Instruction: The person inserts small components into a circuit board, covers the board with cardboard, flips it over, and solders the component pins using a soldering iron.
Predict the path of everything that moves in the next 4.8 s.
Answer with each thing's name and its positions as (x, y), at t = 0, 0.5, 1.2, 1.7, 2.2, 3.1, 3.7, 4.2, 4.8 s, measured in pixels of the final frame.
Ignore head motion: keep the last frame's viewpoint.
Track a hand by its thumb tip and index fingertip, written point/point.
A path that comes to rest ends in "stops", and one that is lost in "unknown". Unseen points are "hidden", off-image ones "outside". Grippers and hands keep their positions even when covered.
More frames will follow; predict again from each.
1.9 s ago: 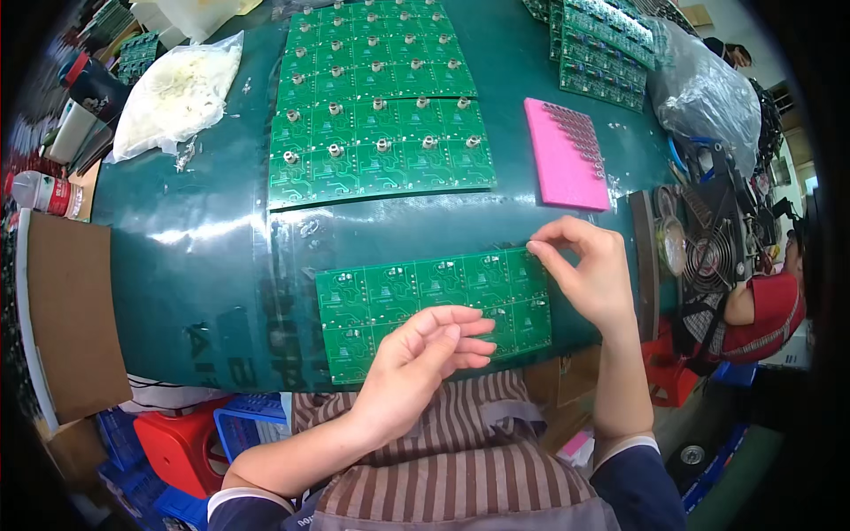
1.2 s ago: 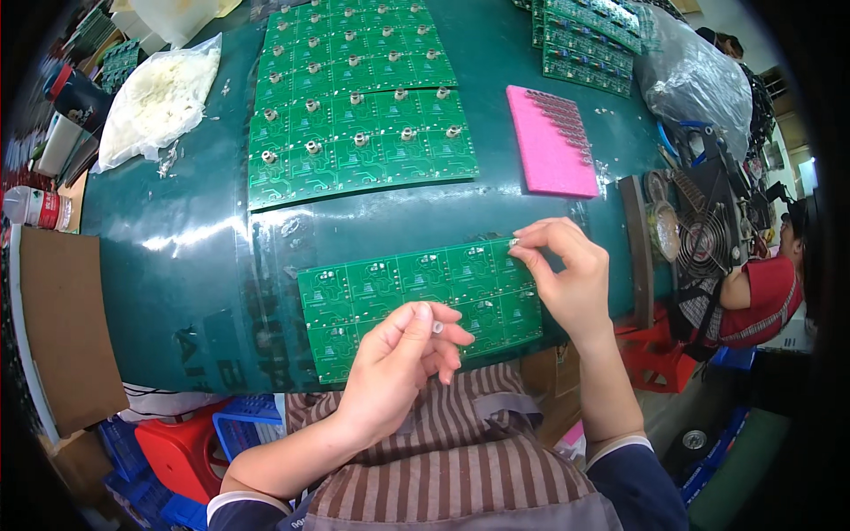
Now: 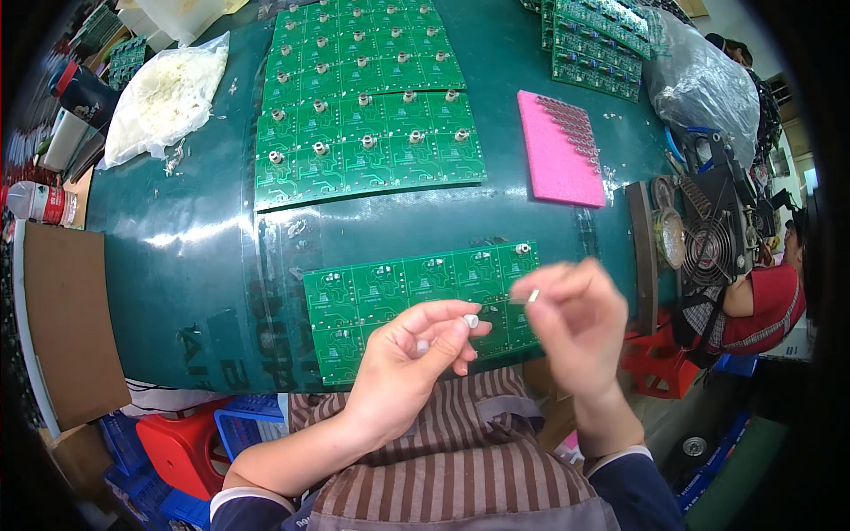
small metal component with white spacer: (533, 296) (485, 324) (485, 253) (484, 248) (480, 252) stops
small metal component with white spacer: hidden hidden hidden hidden hidden hidden (597, 165) (588, 192) (481, 337)
left hand: (464, 327)/(474, 307) (461, 331)/(474, 310) (457, 333)/(466, 305) (445, 324)/(468, 314) (441, 319)/(462, 309) (456, 331)/(467, 320) (461, 340)/(468, 324) (455, 331)/(464, 316) (456, 341)/(463, 321)
right hand: (528, 304)/(541, 297) (487, 331)/(496, 323) (497, 255)/(497, 245) (499, 245)/(499, 239) (491, 254)/(499, 250) (491, 253)/(499, 253) (602, 169)/(610, 171) (587, 208)/(593, 203) (476, 355)/(485, 343)

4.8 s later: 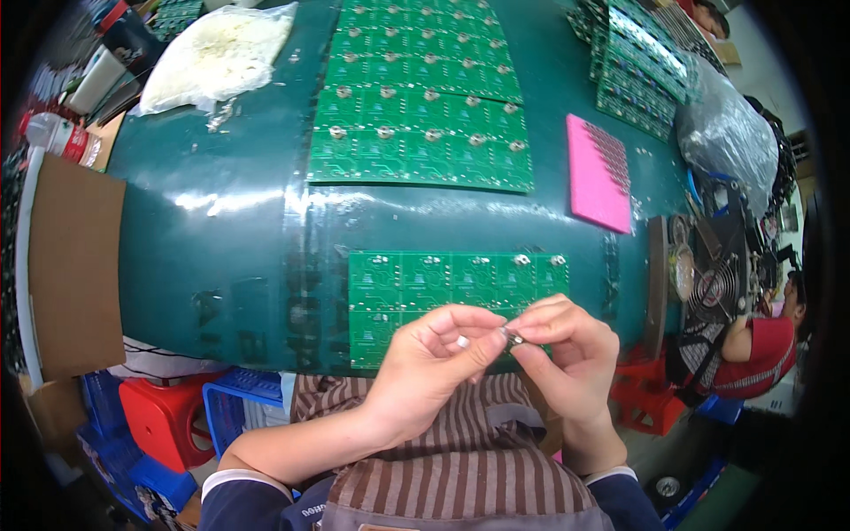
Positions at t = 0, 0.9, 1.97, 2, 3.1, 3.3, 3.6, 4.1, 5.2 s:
small metal component with white spacer: (515, 337) (486, 260) stops
small metal component with white spacer: hidden hidden hidden hidden (487, 291) (473, 308) (461, 314) (459, 325) (430, 257)
handful of white plastic spacers: hidden hidden hidden hidden hidden hidden hidden (392, 342) (409, 367)
left hand: (496, 337)/(501, 319) (263, 38)/(245, 43) (234, 2)/(224, 25) outside/(215, 19) (445, 286)/(476, 291) (443, 300)/(470, 317) (441, 309)/(459, 343) (434, 323)/(468, 339) (419, 340)/(449, 329)
right hand: (510, 353)/(522, 342) (502, 262)/(505, 255) (500, 263)/(504, 256) (501, 264)/(504, 256) (495, 301)/(505, 283) (478, 316)/(486, 304) (470, 321)/(477, 309) (468, 326)/(476, 311) (452, 253)/(451, 246)

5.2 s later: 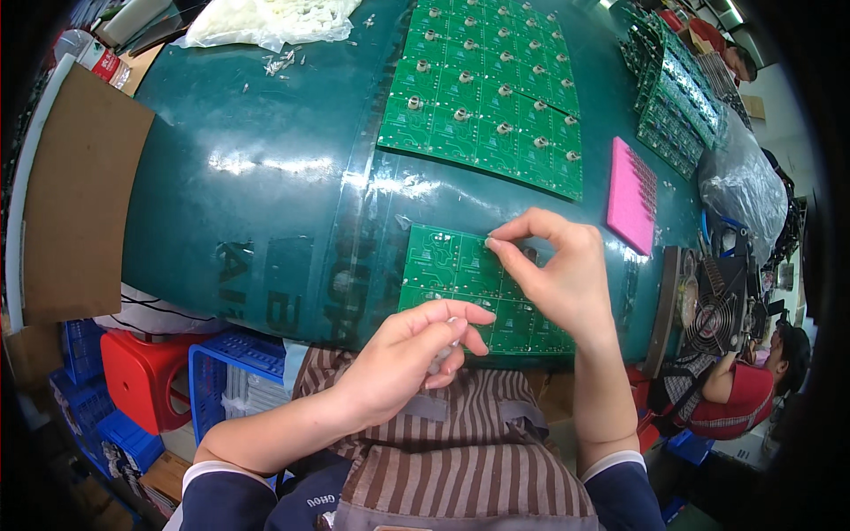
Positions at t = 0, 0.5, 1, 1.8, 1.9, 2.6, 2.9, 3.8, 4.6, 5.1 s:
small metal component with white spacer: hidden hidden (640, 186) (509, 321) (506, 324) (449, 234) (441, 231) (440, 240) stops
small metal component with white spacer: hidden hidden hidden hidden hidden hidden hidden hidden (609, 212) (503, 357)
handful of white plastic spacers: (445, 350) (440, 356) (433, 346) (433, 332) (434, 333) (419, 352) (429, 352) (412, 357) (416, 345) (422, 362)
left hand: (461, 323)/(487, 317) (459, 328)/(483, 317) (478, 345)/(485, 336) (470, 323)/(483, 310) (474, 325)/(484, 310) (431, 313)/(460, 297) (435, 311)/(462, 293) (423, 321)/(443, 311) (446, 339)/(459, 324) (467, 349)/(480, 327)
right hand: (502, 243)/(503, 235) (505, 253)/(509, 245) (641, 192)/(646, 191) (503, 334)/(516, 324) (502, 336)/(516, 324) (467, 240)/(467, 228) (461, 227)/(459, 219) (565, 197)/(569, 188) (605, 221)/(606, 219) (494, 362)/(514, 350)

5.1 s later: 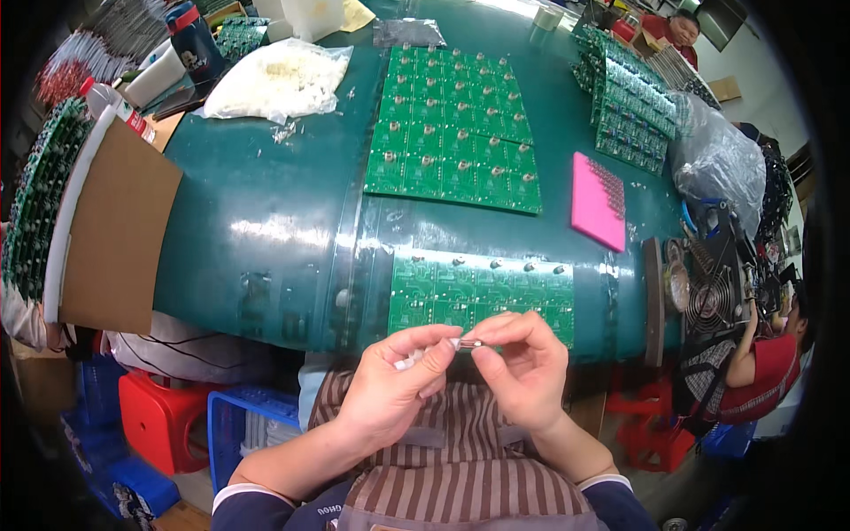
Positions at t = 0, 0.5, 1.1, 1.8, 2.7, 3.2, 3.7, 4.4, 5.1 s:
small metal component with white spacer: (473, 344) (443, 350) (415, 301) stops
small metal component with white spacer: hidden hidden hidden hidden (609, 199) (595, 218) (481, 362) (464, 372) (457, 304)
handful of white plastic spacers: (409, 360) (392, 384) (402, 397) (412, 409) (416, 401) (431, 387) (427, 381) (423, 386) (426, 409)
left hand: (445, 345)/(457, 328) (426, 369)/(435, 335) (425, 375)/(452, 380) (417, 381)/(440, 371) (443, 397)/(455, 382) (461, 379)/(471, 365) (461, 370)/(472, 358) (455, 376)/(464, 360) (444, 378)/(463, 381)
right hand: (471, 354)/(485, 339) (453, 352)/(456, 345) (432, 294)/(433, 289) (430, 300)/(436, 296) (611, 204)/(616, 200) (595, 225)/(596, 223) (483, 372)/(494, 359) (474, 376)/(478, 369) (471, 301)/(475, 298)

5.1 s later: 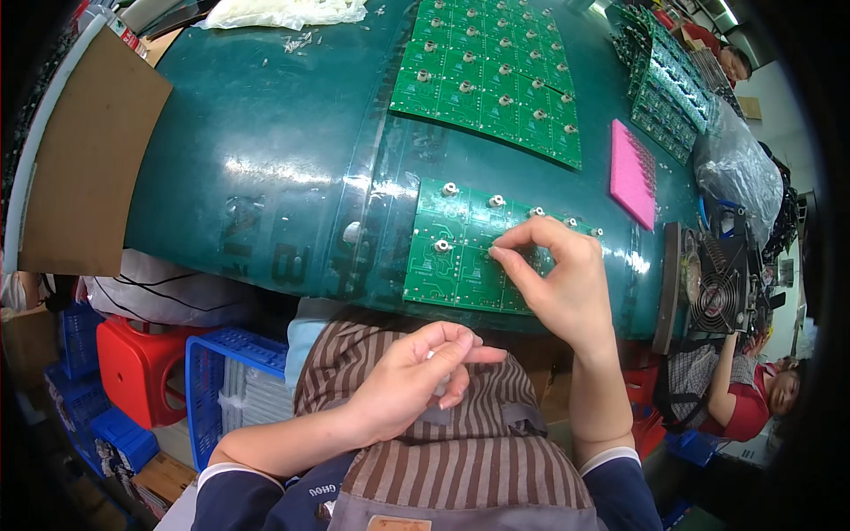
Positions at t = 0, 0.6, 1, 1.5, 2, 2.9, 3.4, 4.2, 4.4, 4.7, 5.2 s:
small metal component with white spacer: hidden hidden hidden (643, 168) (580, 279) (539, 269) (533, 258) stops
small metal component with white spacer: hidden hidden hidden hidden hidden hidden hidden hidden hidden (648, 187) (599, 268)
handful of white plastic spacers: (438, 372) (432, 361) (428, 354) (444, 362) (470, 343) (474, 373) (460, 387) (461, 359) (451, 359) (460, 363) (461, 353)
left hand: (463, 337)/(482, 341) (463, 335)/(484, 339) (458, 343)/(476, 341) (476, 360)/(489, 347) (502, 338)/(515, 323) (500, 348)/(514, 338) (490, 336)/(507, 348) (492, 347)/(508, 349) (485, 348)/(497, 352) (496, 359)/(507, 347) (498, 344)/(509, 335)
right hand: (502, 250)/(508, 246) (502, 255)/(508, 250) (498, 270)/(505, 262) (642, 173)/(645, 173) (572, 287)/(577, 276) (546, 276)/(548, 270) (540, 260)/(543, 254) (533, 273)/(540, 270) (557, 262)/(567, 246) (646, 190)/(652, 189) (595, 271)/(598, 267)

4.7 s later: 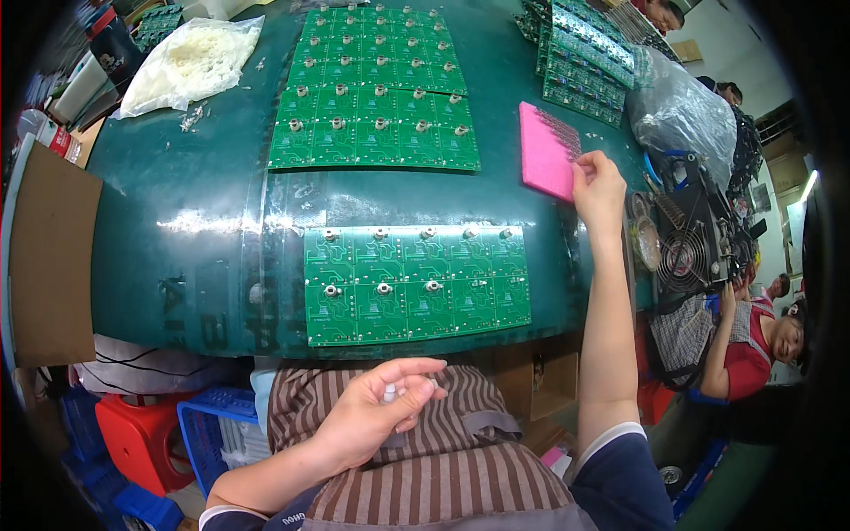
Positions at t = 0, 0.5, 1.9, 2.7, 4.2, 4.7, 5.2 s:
small metal component with white spacer: (575, 162) (507, 273) (478, 276) stops
small metal component with white spacer: hidden hidden hidden hidden (459, 361) (510, 270) (516, 273)
handful of white plastic spacers: (392, 392) (388, 383) (410, 411) (404, 385) (386, 375) hidden hidden
left hand: (425, 383)/(440, 367) (422, 368)/(436, 356) (424, 373)/(447, 371) (423, 372)/(444, 381) (438, 371)/(443, 349) (207, 42)/(205, 55) (215, 62)/(207, 51)
right hand: (575, 165)/(582, 162) (510, 275)/(512, 270) (491, 274)/(492, 266) (498, 281)/(502, 268) (462, 363)/(472, 358) (525, 276)/(527, 270) (527, 273)/(530, 266)

